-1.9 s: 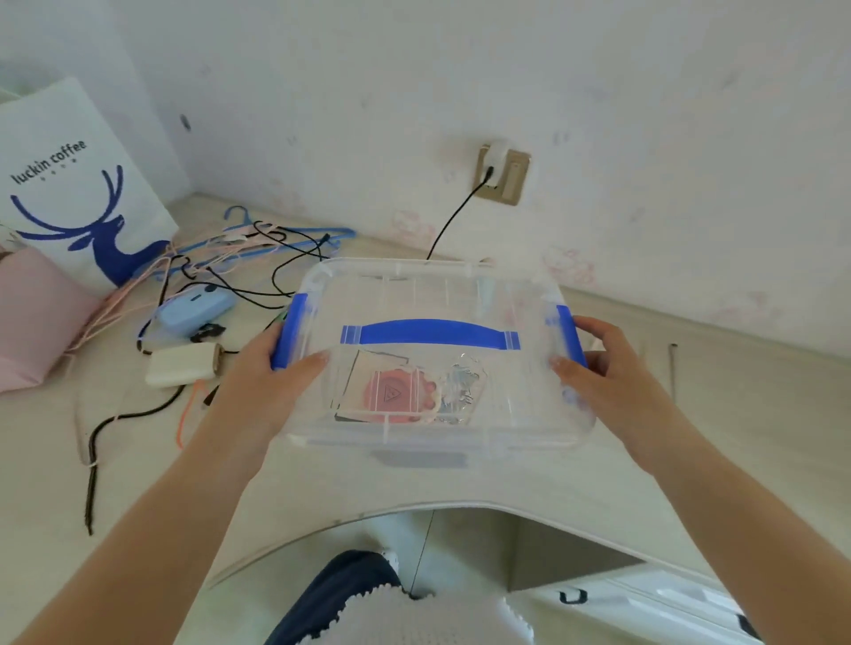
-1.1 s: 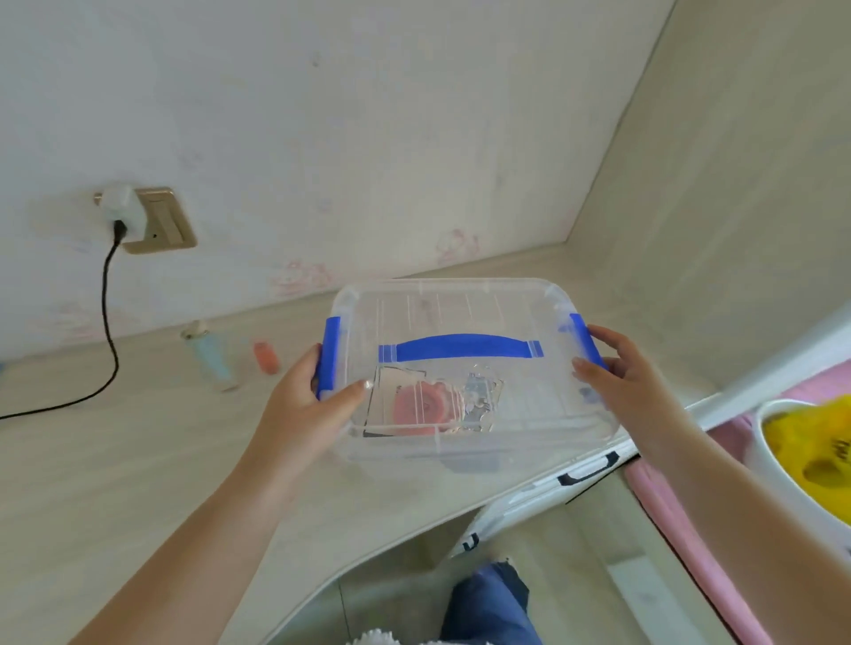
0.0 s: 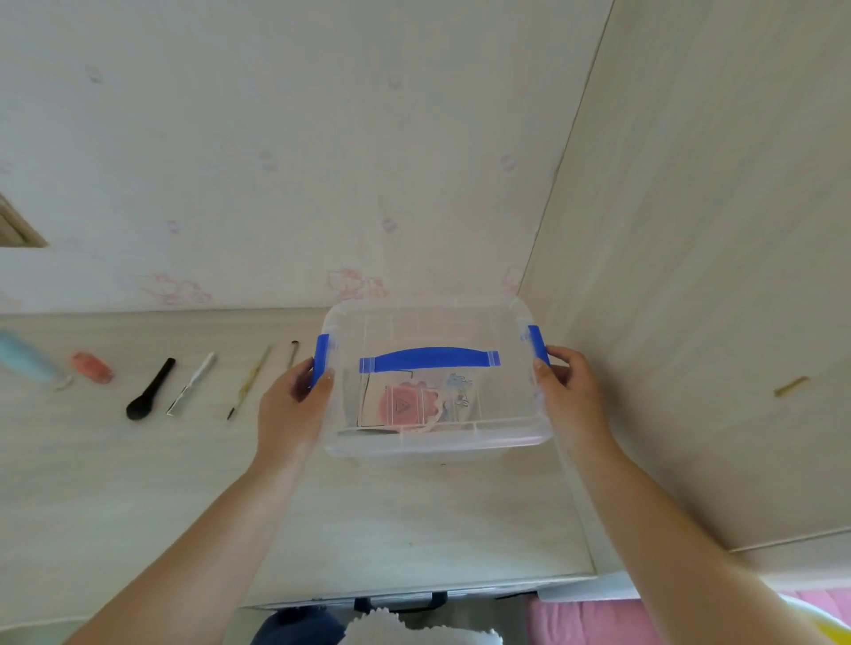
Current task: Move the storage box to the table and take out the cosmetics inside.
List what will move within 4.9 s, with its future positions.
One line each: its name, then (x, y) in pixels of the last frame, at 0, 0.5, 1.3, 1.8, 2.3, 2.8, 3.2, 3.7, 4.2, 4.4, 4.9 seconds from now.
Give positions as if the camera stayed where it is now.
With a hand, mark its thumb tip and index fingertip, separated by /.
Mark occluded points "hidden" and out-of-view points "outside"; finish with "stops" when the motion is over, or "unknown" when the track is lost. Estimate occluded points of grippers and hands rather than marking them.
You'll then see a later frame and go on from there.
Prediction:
clear lid with blue handle: (431, 367) (424, 366) (424, 363) (423, 363) (419, 324) (413, 270) (419, 293) (421, 311) stops
left hand: (328, 373)/(341, 367) (318, 365)/(332, 373) (301, 370)/(314, 361) (363, 431)/(327, 363) (338, 373)/(301, 316) (325, 255)/(306, 246) (358, 274)/(336, 260) (364, 285)/(337, 274) (361, 284)/(332, 261) (380, 290)/(380, 259) (408, 416)/(399, 371)
right hand: (535, 359)/(539, 348) (530, 354)/(532, 348) (544, 360)/(530, 358) (482, 428)/(520, 360) (492, 364)/(530, 307) (477, 267)/(527, 229) (471, 272)/(513, 253) (470, 280)/(506, 269) (472, 278)/(498, 265) (473, 271)/(478, 245) (429, 379)/(431, 364)

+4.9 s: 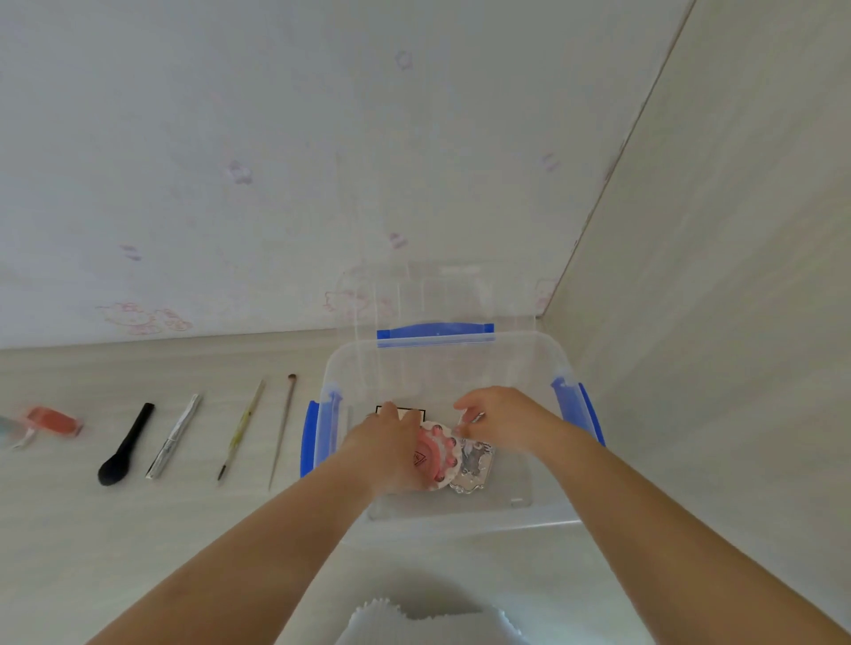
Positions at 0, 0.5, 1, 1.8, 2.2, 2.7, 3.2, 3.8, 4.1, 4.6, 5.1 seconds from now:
round pink blush compact: (423, 457) (420, 454) (395, 386) (69, 490) outside outside outside outside outside outside outside
cake-shaped pink and white compact: (443, 453) (440, 461) (442, 408) (184, 461) (36, 510) (37, 547) (20, 543) (35, 547) stops
left hand: (431, 480)/(416, 417) (401, 470)/(394, 434) (411, 421)/(399, 369) (91, 527)/(89, 462) outside outside outside outside outside outside (212, 450)/(206, 408)
right hand: (454, 431)/(454, 406) (439, 437)/(435, 419) (454, 390)/(448, 384) (226, 435)/(225, 424) (74, 492)/(90, 486) (69, 536)/(81, 533) (68, 526)/(61, 529) (70, 528)/(89, 528) (69, 528)/(84, 524) (44, 472)/(47, 465) (333, 407)/(329, 393)

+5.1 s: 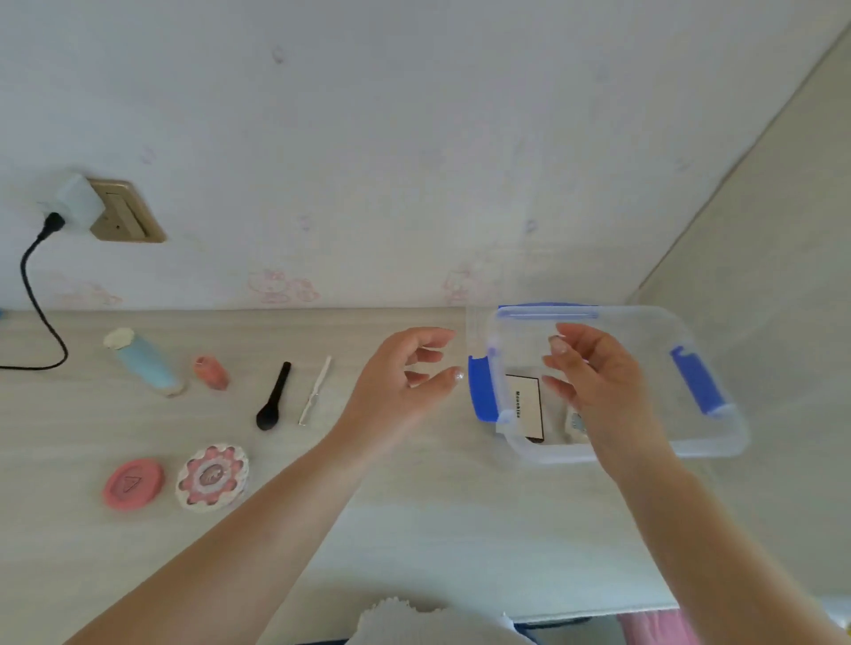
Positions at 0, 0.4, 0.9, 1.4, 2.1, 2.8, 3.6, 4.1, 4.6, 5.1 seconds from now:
black-edged cream Moonkiss palette: (523, 407) (523, 407) (523, 407) (530, 412) (536, 406) (559, 397) (505, 362) (312, 454) (309, 496) (309, 484)
ornate blue and cream palette: (576, 424) (576, 424) (591, 410) (578, 413) (582, 411) (591, 401) (564, 351) (397, 417) (389, 500) (390, 482)
left hand: (458, 370)/(456, 335) (598, 344)/(604, 331) (553, 378)/(535, 379) (547, 392)/(521, 400) (531, 392)/(520, 376) (541, 384)/(545, 373) (474, 355)/(462, 319) (290, 453)/(279, 417) (294, 492)/(289, 462) (327, 489)/(299, 441)
right hand: (551, 341)/(553, 328) (655, 354)/(641, 352) (610, 404)/(602, 399) (596, 398)/(589, 398) (595, 394)/(588, 398) (610, 393)/(588, 391) (580, 334)/(553, 329) (410, 394)/(393, 398) (403, 479)/(386, 485) (376, 485)/(416, 436)

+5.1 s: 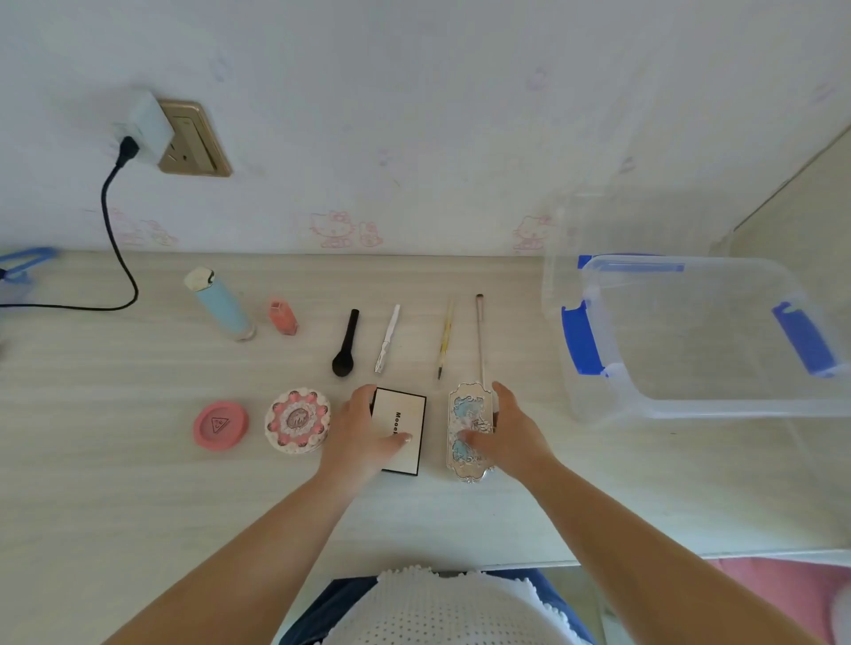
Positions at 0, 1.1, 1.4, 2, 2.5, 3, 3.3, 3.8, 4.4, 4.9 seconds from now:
clear lid with blue handle: (633, 259) (633, 259) (633, 259) (633, 259) (636, 260) (687, 221) (753, 222) (757, 320) (745, 340) (714, 334)
left hand: (411, 436)/(376, 389) (416, 384)/(405, 349) (486, 304)/(487, 281) (614, 219)/(570, 199) (589, 230)/(540, 217) (640, 191)/(587, 171) (688, 226)/(655, 173) (702, 408)/(675, 368) (698, 419)/(665, 392) (632, 347)/(593, 345)
right hand: (459, 434)/(492, 387) (470, 386)/(490, 352) (521, 325)/(527, 300) (764, 231)/(770, 209) (715, 229)/(741, 210) (763, 205)/(811, 179) (825, 244)/outside (831, 355)/(843, 354) (804, 373)/(811, 354) (822, 343)/(795, 348)

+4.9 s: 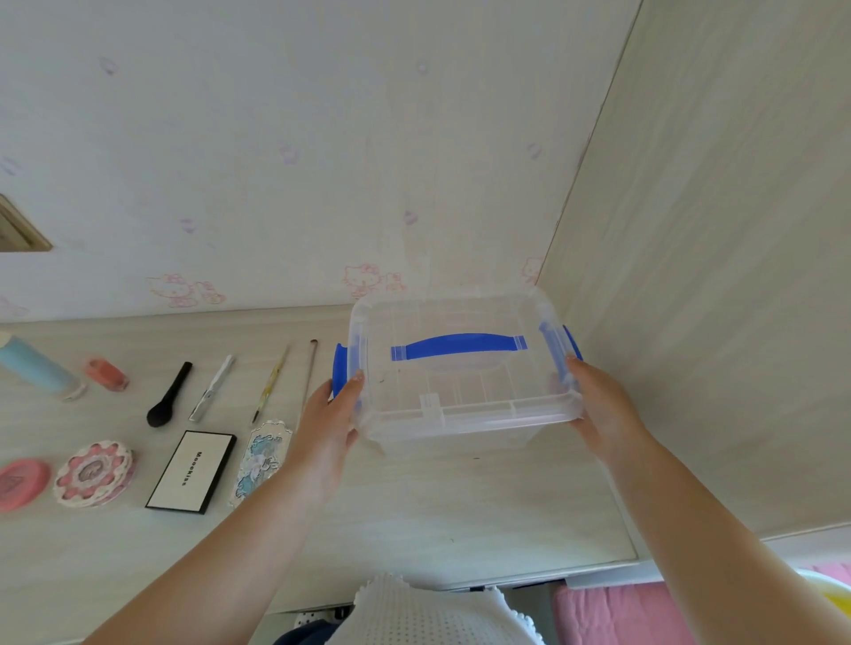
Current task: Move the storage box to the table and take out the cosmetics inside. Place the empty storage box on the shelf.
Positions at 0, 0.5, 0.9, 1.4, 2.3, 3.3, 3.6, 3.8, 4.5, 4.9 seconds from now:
clear plastic storage box: (459, 382) (456, 378) (456, 374) (456, 371) (389, 114) hidden hidden hidden hidden hidden
clear lid with blue handle: (459, 356) (457, 353) (456, 351) (456, 347) outside hidden hidden hidden hidden hidden
left hand: (367, 373)/(364, 376) (365, 365)/(365, 361) (365, 365)/(367, 357) (363, 361)/(352, 346) (245, 64)/outside unknown
right hand: (563, 357)/(551, 364) (563, 350)/(559, 348) (557, 345)/(564, 335) (555, 342)/(563, 332) (581, 33)/outside unknown

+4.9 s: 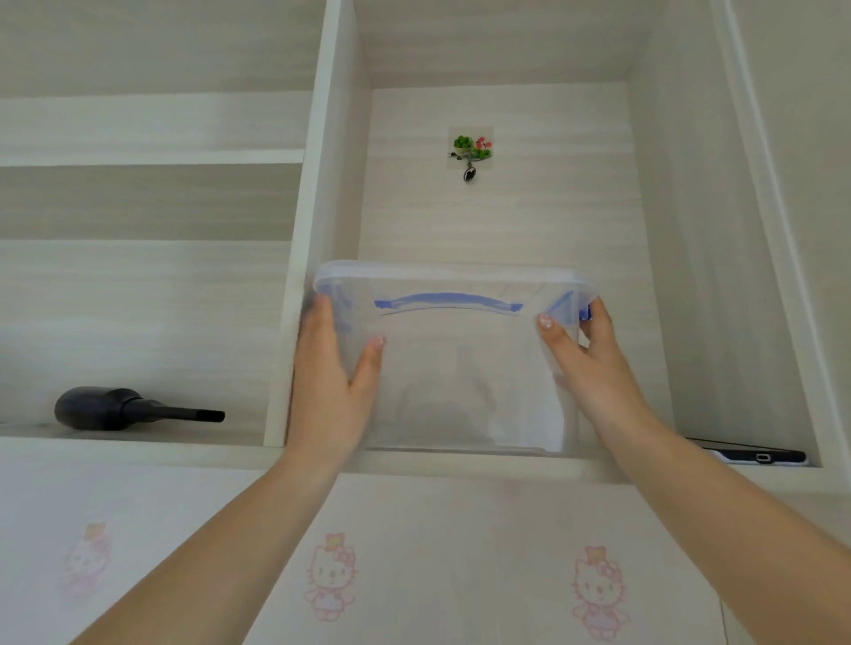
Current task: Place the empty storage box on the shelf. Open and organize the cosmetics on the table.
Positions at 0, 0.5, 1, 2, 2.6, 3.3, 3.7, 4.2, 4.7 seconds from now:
clear lid with blue handle: (452, 290) (450, 294) (447, 309) hidden hidden hidden hidden hidden hidden
left hand: (378, 331)/(330, 288) (376, 350)/(325, 302) (337, 498)/(332, 428) outside outside outside unknown
right hand: (535, 310)/(570, 284) (531, 313)/(590, 284) (473, 476)/(494, 395) outside outside outside unknown

